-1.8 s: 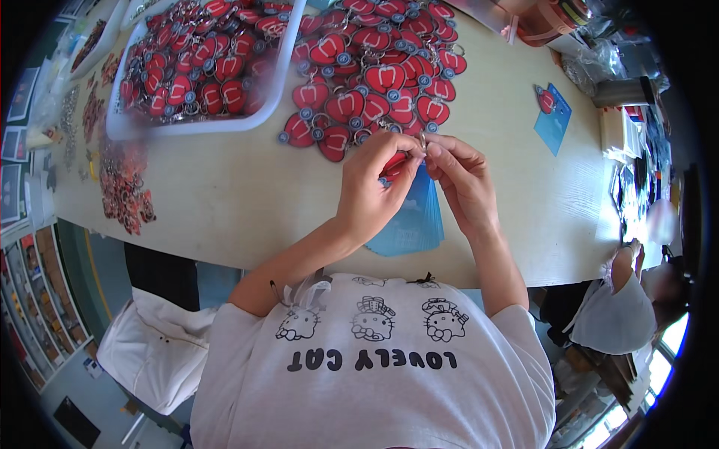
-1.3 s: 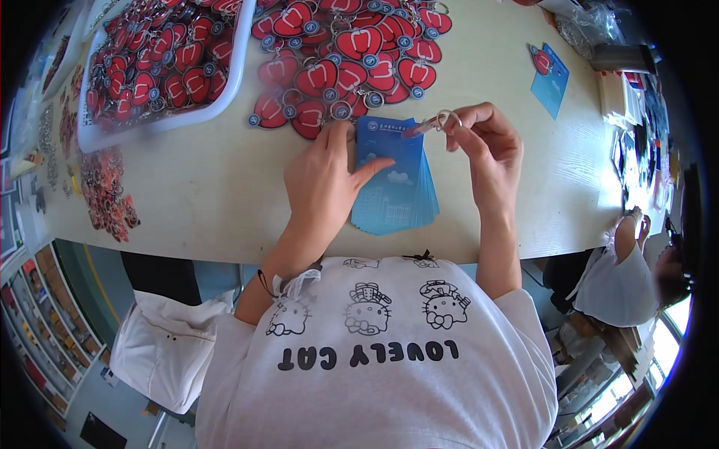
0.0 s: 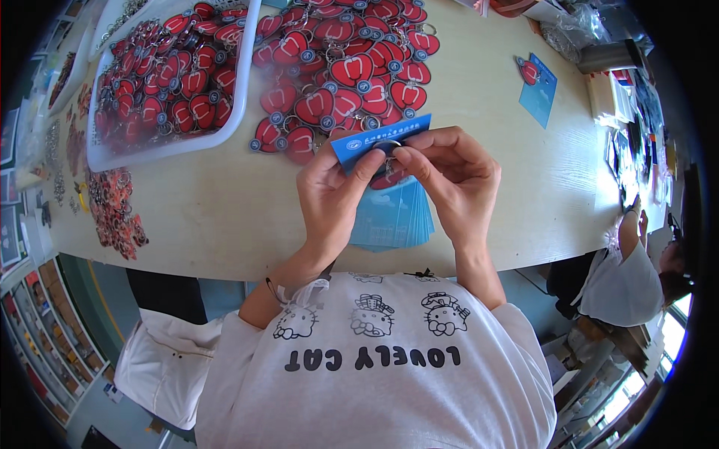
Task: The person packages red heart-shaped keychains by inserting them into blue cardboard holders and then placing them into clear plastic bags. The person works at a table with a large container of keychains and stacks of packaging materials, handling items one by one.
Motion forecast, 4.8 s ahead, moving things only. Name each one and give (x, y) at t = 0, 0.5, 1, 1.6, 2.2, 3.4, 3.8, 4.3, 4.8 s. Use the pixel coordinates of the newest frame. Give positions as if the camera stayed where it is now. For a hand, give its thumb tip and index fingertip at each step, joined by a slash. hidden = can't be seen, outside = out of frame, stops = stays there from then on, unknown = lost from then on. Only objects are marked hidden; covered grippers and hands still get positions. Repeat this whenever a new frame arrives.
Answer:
red heart keychain: (386, 176) (387, 189) (514, 96) (528, 87) stops
blue backing card: (382, 155) (381, 148) (517, 109) (531, 106) stops
red heart keychain: hidden hidden (298, 142) (380, 156) (403, 192) (413, 191) (387, 200) (388, 203) (380, 208)
blue backing card: hidden hidden (373, 198) (373, 198) (374, 194) (363, 191) (392, 160) (394, 160) (386, 170)
left hand: (375, 156)/(370, 137) (376, 151)/(358, 114) (310, 128)/(284, 100) (381, 160)/(373, 149) (349, 179)/(339, 156) (343, 193)/(336, 184) (367, 174)/(369, 145) (381, 166)/(382, 144) (376, 162)/(363, 130)
right hand: (403, 151)/(410, 142) (395, 146)/(403, 122) (502, 124)/(524, 110) (408, 134)/(383, 138) (431, 207)/(431, 185) (436, 204)/(442, 195) (396, 163)/(407, 157) (403, 152)/(436, 125) (390, 161)/(408, 110)

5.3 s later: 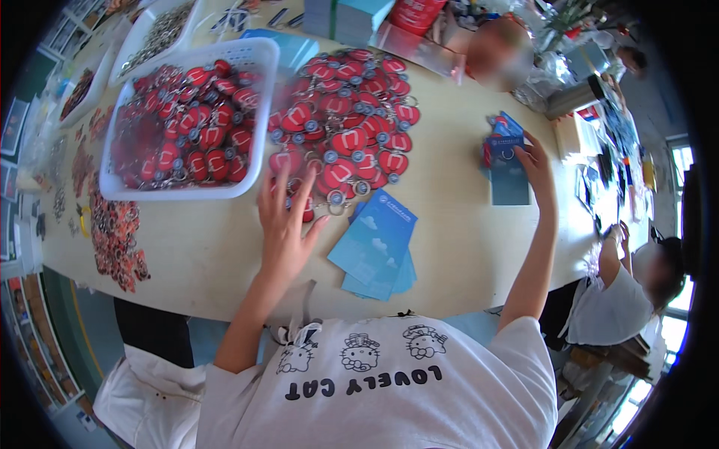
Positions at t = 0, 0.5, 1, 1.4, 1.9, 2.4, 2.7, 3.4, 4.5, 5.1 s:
pile of red heart keychains: (346, 126) (346, 126) (346, 126) (346, 126) (346, 126) (342, 127) (367, 132) (422, 125) stops
red heart keychain: (488, 154) (490, 144) (493, 133) (496, 123) (530, 150) (530, 150) (530, 150) hidden hidden hidden
blue backing card: (509, 168) (404, 137) (417, 124) (504, 138) (527, 152) (527, 152) (527, 152) (520, 159) (525, 140) hidden
left hand: (325, 216)/(314, 171) (341, 206)/(326, 134) (337, 208)/(324, 146) unknown
right hand: (515, 151)/(524, 133) (317, 86)/(310, 63) (404, 144)/(420, 107) (512, 143)/(516, 124) (536, 162)/(551, 155) (307, 82)/(303, 65) (346, 95)/(347, 77) (513, 162)/(518, 145) (505, 139)/(498, 119) (518, 150)/(522, 137)

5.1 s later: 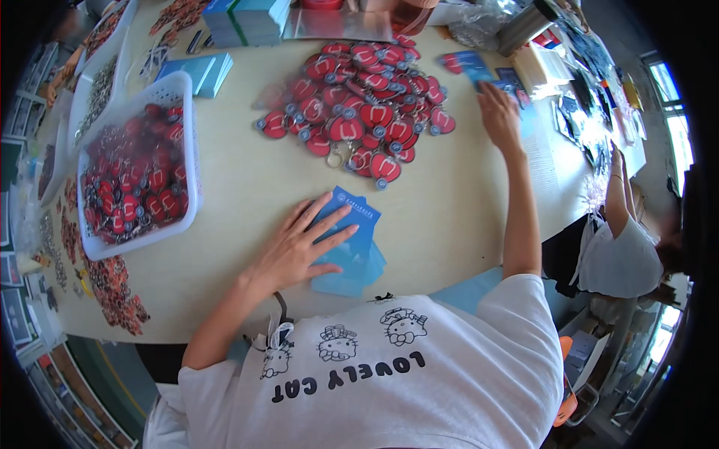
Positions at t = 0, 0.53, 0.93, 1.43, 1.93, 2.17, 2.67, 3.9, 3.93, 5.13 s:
stack of blue cards: (346, 245) (348, 248) (316, 224) (306, 226) stops
red heart keychain: (384, 167) (384, 167) (384, 167) (384, 169) (379, 168) (375, 150) (320, 207) (474, 100) stops
blue backing card: hidden (345, 240) (313, 222) (301, 213) (291, 199) (277, 201) (297, 183) (479, 141) stops
red heart keychain: hidden hidden hidden hidden hidden hidden (276, 122) (276, 122) (276, 122) (293, 128)
blue backing card: hidden hidden hidden hidden hidden hidden hidden (288, 217) (284, 215) (193, 207)
left hand: (341, 264)/(355, 221) (345, 302)/(319, 237) (315, 274)/(308, 222) (305, 236)/(270, 192) (282, 180)/(264, 176) (264, 182)/(255, 176) (295, 181)/(297, 161) (290, 183)/(264, 172) (287, 183)/(264, 172) (214, 163)/(222, 165)
right hand: (479, 96)/(480, 82) (406, 253)/(396, 219) (365, 248)/(346, 213) (372, 172)/(370, 153) (382, 143)/(382, 136) (391, 133)/(387, 127) (322, 164)/(331, 159) (330, 120)/(321, 104) (320, 120)/(311, 106) (324, 111)/(327, 108)

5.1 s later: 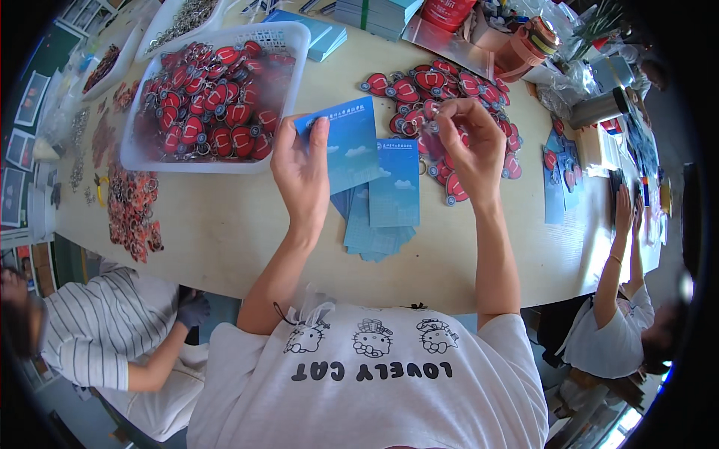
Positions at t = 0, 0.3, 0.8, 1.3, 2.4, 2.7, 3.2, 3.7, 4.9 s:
red heart keychain: (416, 121) (422, 143) (400, 170) (424, 187) (548, 157) (548, 157) (548, 157) hidden hidden
blue backing card: (340, 146) (388, 143) (395, 141) (437, 162) (562, 171) (562, 171) (562, 171) hidden hidden
red heart keychain: hidden hidden hidden hidden (405, 154) (382, 170) (381, 176) (515, 162) hidden
blue backing card: (394, 183) (394, 183) (394, 183) hidden (370, 136) (381, 136) (383, 140) (539, 165) (552, 173)
blue backing card: hidden hidden hidden hidden hidden hidden hidden (372, 205) (390, 162)
left hand: (320, 120)/(323, 127) (365, 119)/(364, 124) (380, 133)/(366, 121) (388, 143)/(378, 125) (355, 123)/(355, 118) (375, 136)/(375, 126) (366, 132)/(371, 115) (365, 164)/(344, 142) (381, 144)/(382, 141)
right hand: (437, 119)/(439, 117) (403, 134)/(407, 132) (411, 128)/(436, 118) (465, 150)/(471, 133) (406, 137)/(410, 134) (393, 122)/(399, 122) (392, 131)/(397, 122) (544, 159)/(558, 150) (404, 147)/(412, 140)

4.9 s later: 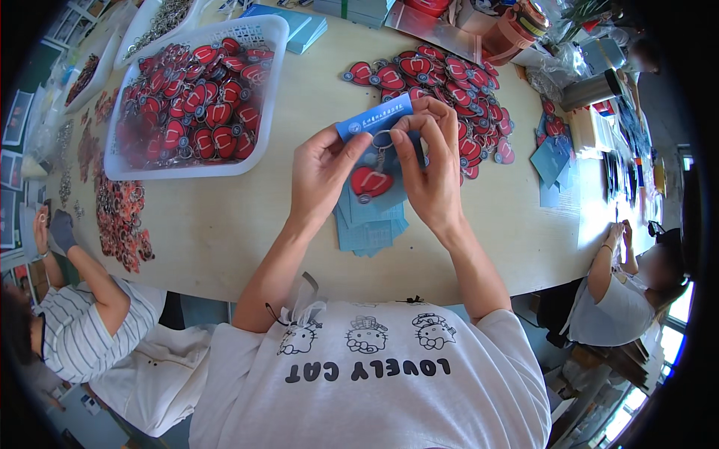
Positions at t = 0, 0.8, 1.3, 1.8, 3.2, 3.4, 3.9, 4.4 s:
red heart keychain: (371, 182) (380, 198) (537, 146) (537, 146) hidden hidden hidden hidden
blue backing card: (377, 155) (392, 170) (549, 173) (549, 173) hidden hidden hidden hidden
red heart keychain: hidden hidden (465, 150) (431, 115) hidden hidden hidden hidden
blue backing card: hidden hidden (375, 175) (351, 147) (534, 162) (541, 151) stops
red heart keychain: hidden hidden hidden hidden hidden hidden (423, 132) (400, 183)
blue backing card: hidden hidden hidden hidden (364, 181) (365, 186) (342, 164) (377, 160)
left hand: (367, 136)/(369, 132) (379, 146)/(374, 121) (364, 167)/(342, 135) (338, 133)/(333, 120) (358, 160)/(334, 136) (356, 162)/(337, 141) (341, 123)/(335, 130) (381, 152)/(380, 136)
right hand: (392, 138)/(400, 130) (413, 158)/(437, 97) (472, 157)/(478, 139) (437, 135)/(439, 128) (550, 154)/(572, 139) (465, 145)/(474, 125) (424, 133)/(427, 125) (395, 136)/(404, 129)

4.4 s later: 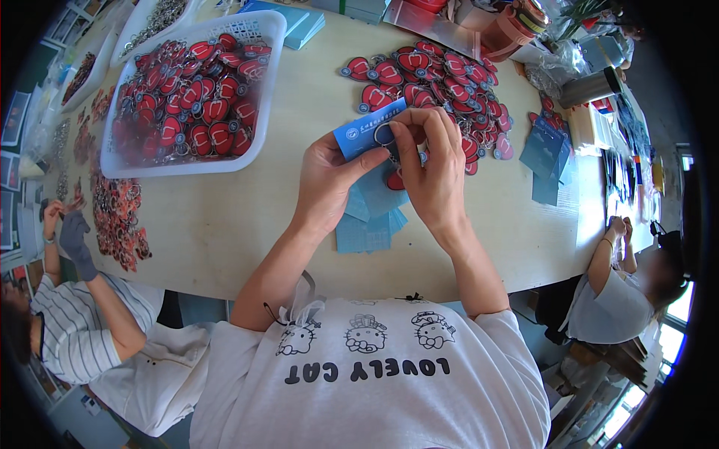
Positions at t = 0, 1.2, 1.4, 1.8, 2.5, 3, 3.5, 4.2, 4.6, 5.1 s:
blue backing card: (376, 155) (564, 160) (564, 160) (564, 160) (564, 160) (564, 160) hidden hidden hidden hidden
red heart keychain: hidden (376, 99) (376, 99) (395, 104) (384, 151) (373, 181) (453, 149) (540, 118) stops
blue backing card: hidden (365, 166) (368, 166) (346, 148) (371, 130) (374, 140) (550, 147) (552, 161) stops
red heart keychain: hidden hidden hidden hidden hidden hidden hidden (451, 139) (408, 135) (362, 164)
blue backing card: hidden hidden hidden hidden hidden hidden (349, 152) (337, 138) (356, 138) (361, 133)
left hand: (380, 147)/(379, 131) (369, 153)/(341, 126) (374, 157)/(347, 128) (352, 125)/(347, 121) (355, 129)/(354, 121) (365, 139)/(357, 112) (352, 146)/(326, 119) (324, 114)/(326, 103) (341, 111)/(345, 109) (350, 123)/(355, 111)
right hand: (394, 131)/(403, 124) (489, 130)/(499, 112) (406, 109)/(410, 99) (425, 100)/(430, 91) (378, 128)/(389, 115) (385, 141)/(411, 93) (525, 138)/(539, 125) (439, 134)/(444, 127) (381, 125)/(387, 114) (374, 115)/(397, 82)

